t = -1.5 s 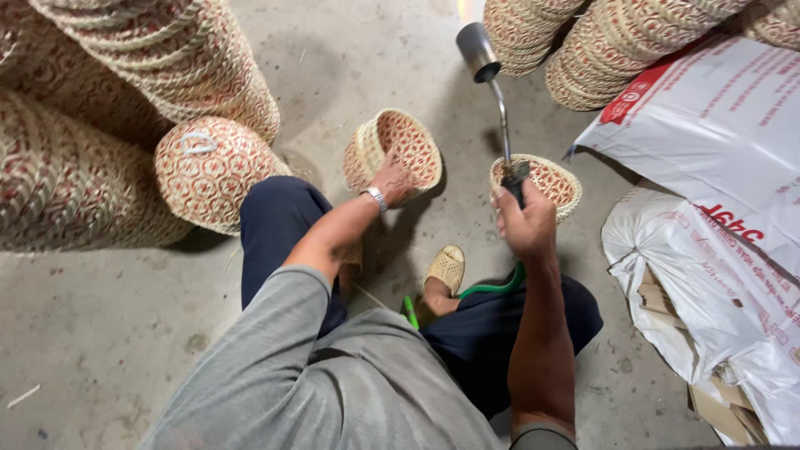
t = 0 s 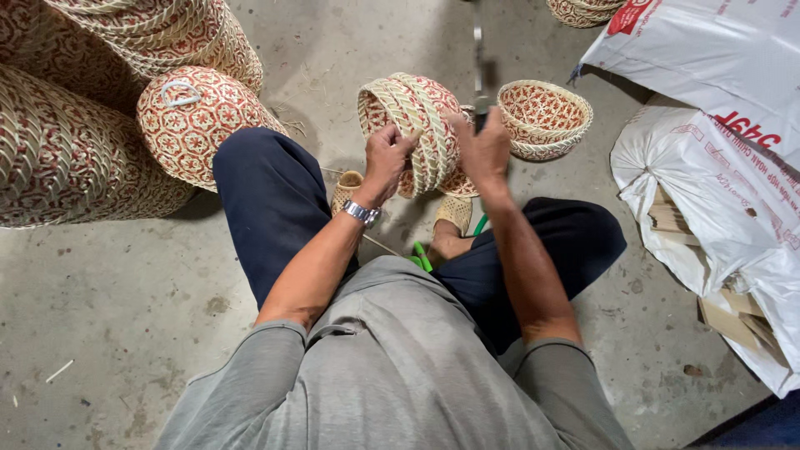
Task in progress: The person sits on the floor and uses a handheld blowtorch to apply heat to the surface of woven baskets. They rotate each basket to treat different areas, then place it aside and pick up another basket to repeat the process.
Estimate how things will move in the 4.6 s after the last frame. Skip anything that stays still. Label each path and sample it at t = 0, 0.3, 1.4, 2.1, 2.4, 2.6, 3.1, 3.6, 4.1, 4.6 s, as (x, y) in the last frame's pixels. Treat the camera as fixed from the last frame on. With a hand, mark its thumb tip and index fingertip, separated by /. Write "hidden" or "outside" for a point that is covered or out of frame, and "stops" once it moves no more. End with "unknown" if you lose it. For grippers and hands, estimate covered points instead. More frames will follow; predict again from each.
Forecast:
gas blowtorch with green hose: (479, 69) (458, 74) (432, 80) (440, 86) (496, 54) (490, 44) (442, 63) (441, 53) (459, 46) (476, 32)
red-patterned woven basket: (390, 127) (386, 142) (389, 153) (394, 142) (378, 80) (335, 28) outside outside outside outside
red-patterned woven basket: (428, 131) (434, 140) (365, 56) stops
red-patterned woven basket: (410, 131) (412, 145) (415, 148) (428, 137) (466, 67) (440, 92) stops
left hand: (417, 135)/(402, 151) (417, 142)/(409, 153) (422, 156)/(409, 170) (413, 152)/(409, 156) (367, 116)/(365, 101) (309, 51)/(306, 25) outside (212, 2)/outside outside outside
right hand: (455, 115)/(474, 122) (452, 115)/(468, 123) (422, 131)/(450, 131) (447, 131)/(459, 130) (477, 106)/(485, 117) (485, 102)/(484, 108) (466, 117)/(489, 122) (467, 107)/(484, 105) (491, 92)/(518, 108) (509, 72)/(530, 98)

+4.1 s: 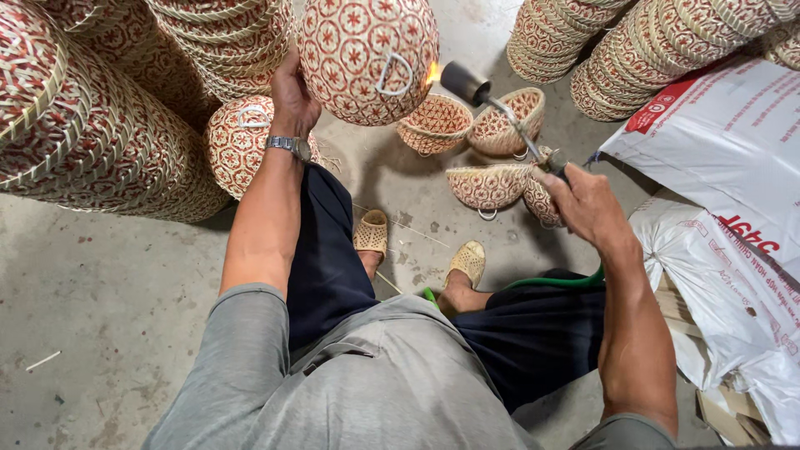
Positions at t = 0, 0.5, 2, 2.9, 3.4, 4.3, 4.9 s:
gas blowtorch with green hose: (519, 129) (537, 120) (489, 137) (511, 131) (545, 112) (526, 110) (542, 80)
red-patterned woven basket: (369, 58) (381, 70) (370, 57) (387, 70) (391, 68) (379, 71) (406, 58)
left hand: (292, 45)/(314, 36) (312, 46)/(327, 52) (315, 54)/(332, 45) (334, 61)/(348, 67) (318, 61)/(340, 50) (386, 103)/(386, 99) (402, 146)/(409, 129)
right hand: (544, 173)/(565, 190) (564, 160)/(578, 184) (515, 180)/(540, 183) (542, 173)/(561, 191) (568, 150)/(575, 177) (551, 152)/(572, 179) (562, 123)/(579, 144)

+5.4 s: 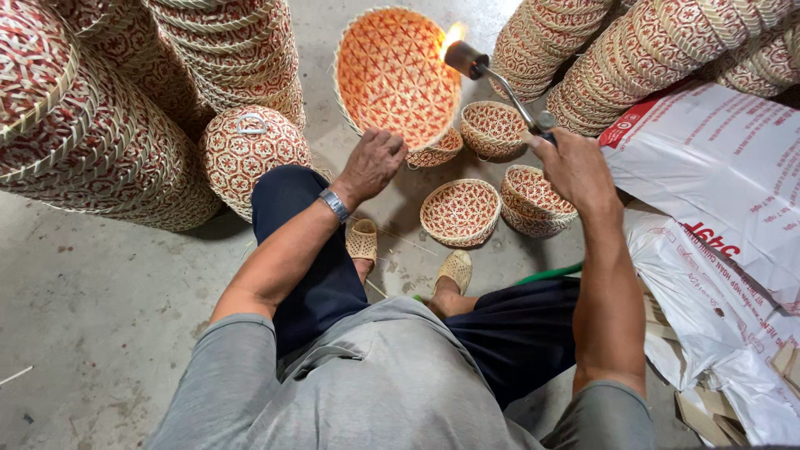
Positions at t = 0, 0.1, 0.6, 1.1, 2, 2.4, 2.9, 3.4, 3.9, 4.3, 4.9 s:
gas blowtorch with green hose: (512, 96) (497, 90) (484, 109) (521, 93) (453, 160) (450, 147) (444, 140) (448, 157) (445, 143) (474, 145) (500, 126)
red-patterned woven basket: (398, 79) (408, 87) (411, 96) (440, 136) (435, 123) (422, 108) (410, 97) (381, 80) (377, 78) (375, 75) (385, 71)
left hand: (397, 157)/(400, 144) (404, 165)/(408, 151) (415, 175)/(418, 161) (465, 208)/(467, 183) (386, 145)/(394, 136) (378, 140)/(380, 131) (374, 138)/(365, 121) (358, 130)/(336, 110) (359, 132)/(341, 114) (356, 129)/(336, 110) (342, 87)/(345, 92)
right hand: (528, 136)/(546, 155) (509, 126)/(527, 138) (501, 150)/(521, 163) (497, 143)/(507, 157) (473, 197)/(488, 197) (466, 191)/(481, 197) (459, 179)/(474, 188) (467, 193)/(482, 197) (460, 182)/(472, 183) (482, 187)/(498, 200) (510, 167)/(527, 182)

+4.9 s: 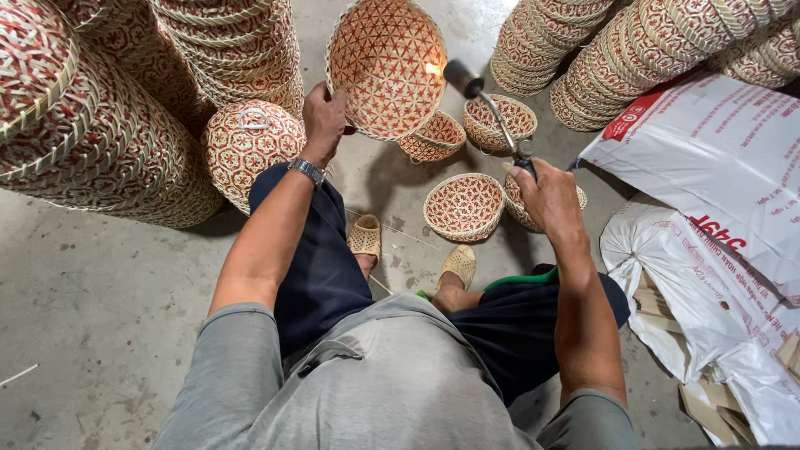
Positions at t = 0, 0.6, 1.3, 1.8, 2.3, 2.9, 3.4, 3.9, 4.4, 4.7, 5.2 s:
gas blowtorch with green hose: (502, 125) (500, 117) (462, 116) (458, 123) (484, 147) (515, 140) (524, 129) (513, 133) (502, 143) (488, 154) (492, 151)
red-patterned woven basket: (386, 67) (401, 87) (430, 106) (434, 112) (436, 149) (385, 79) (376, 73) (374, 61) (365, 54) (367, 52) (379, 54)
left hand: (342, 83)/(345, 88) (356, 81)/(349, 89) (378, 101)/(365, 70) (387, 110)/(392, 84) (394, 172)/(402, 141) (372, 85)/(361, 84) (312, 52)/(327, 62) (302, 55)/(334, 48) (297, 57)/(316, 44) (303, 55)/(330, 49) (330, 62)/(350, 67)
right hand: (512, 167)/(528, 182) (507, 156)/(523, 174) (475, 159)/(490, 158) (472, 162)/(486, 167) (491, 178)/(508, 183) (536, 185)/(544, 206) (546, 173)/(550, 199) (538, 177)/(543, 201) (523, 184)/(524, 203) (513, 189)/(522, 206) (520, 186)/(521, 204)

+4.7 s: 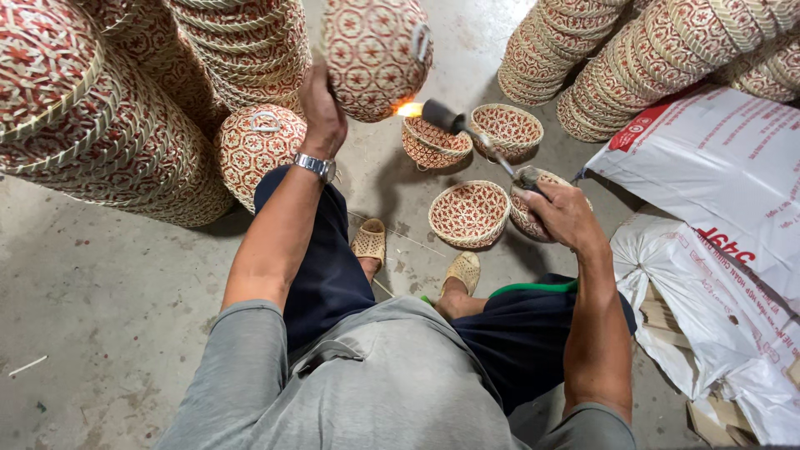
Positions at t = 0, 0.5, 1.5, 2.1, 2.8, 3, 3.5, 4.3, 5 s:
gas blowtorch with green hose: (496, 155) (500, 153) (493, 152) (507, 143) (507, 113) (486, 138) (545, 125) (521, 136) (526, 136)
red-patterned woven basket: (375, 55) (387, 57) (380, 65) (373, 68) (411, 78) (391, 70) (281, 124) (263, 162) (254, 151)
left hand: (313, 59)/(339, 53) (339, 66)/(358, 70) (333, 71)/(351, 59) (321, 75)/(337, 72) (367, 79)/(381, 81) (340, 74)/(359, 73) (226, 165)/(225, 145) (231, 174)/(186, 176) (237, 126)/(207, 104)
right hand: (521, 190)/(530, 207) (528, 187)/(529, 205) (521, 192)/(528, 212) (539, 182)/(544, 204) (530, 157)/(537, 176) (525, 178)/(530, 187) (551, 164)/(551, 184) (532, 176)/(532, 195) (536, 179)/(535, 196)

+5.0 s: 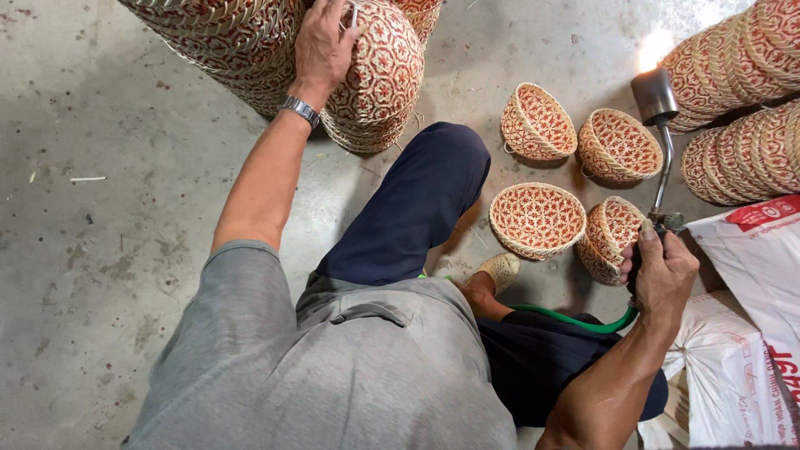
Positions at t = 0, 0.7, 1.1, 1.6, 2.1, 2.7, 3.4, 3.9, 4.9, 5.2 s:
gas blowtorch with green hose: (664, 177) (718, 172) (773, 181) (759, 153) (728, 141) (624, 156) (643, 151) (676, 149) (621, 129) (605, 125)
red-patterned woven basket: (538, 122) (538, 122) (538, 122) (537, 118) (530, 102) outside (558, 1) (559, 25) (579, 57) (579, 54)
left hand: (367, 26)/outside (387, 77)/outside (536, 110)/(549, 73) (527, 109)/(487, 95) (510, 115)/(495, 119) (541, 8)/outside (502, 22)/outside (502, 34)/(510, 10) (522, 55)/(533, 43) (520, 54)/(530, 38)
right hand: (647, 226)/(634, 242) (690, 217)/(673, 232) (721, 222)/(703, 236) (706, 205)/(693, 214) (684, 191)/(673, 211) (616, 213)/(618, 212) (622, 211)/(630, 212) (657, 203)/(657, 213) (605, 173)/(620, 184) (591, 172)/(606, 180)

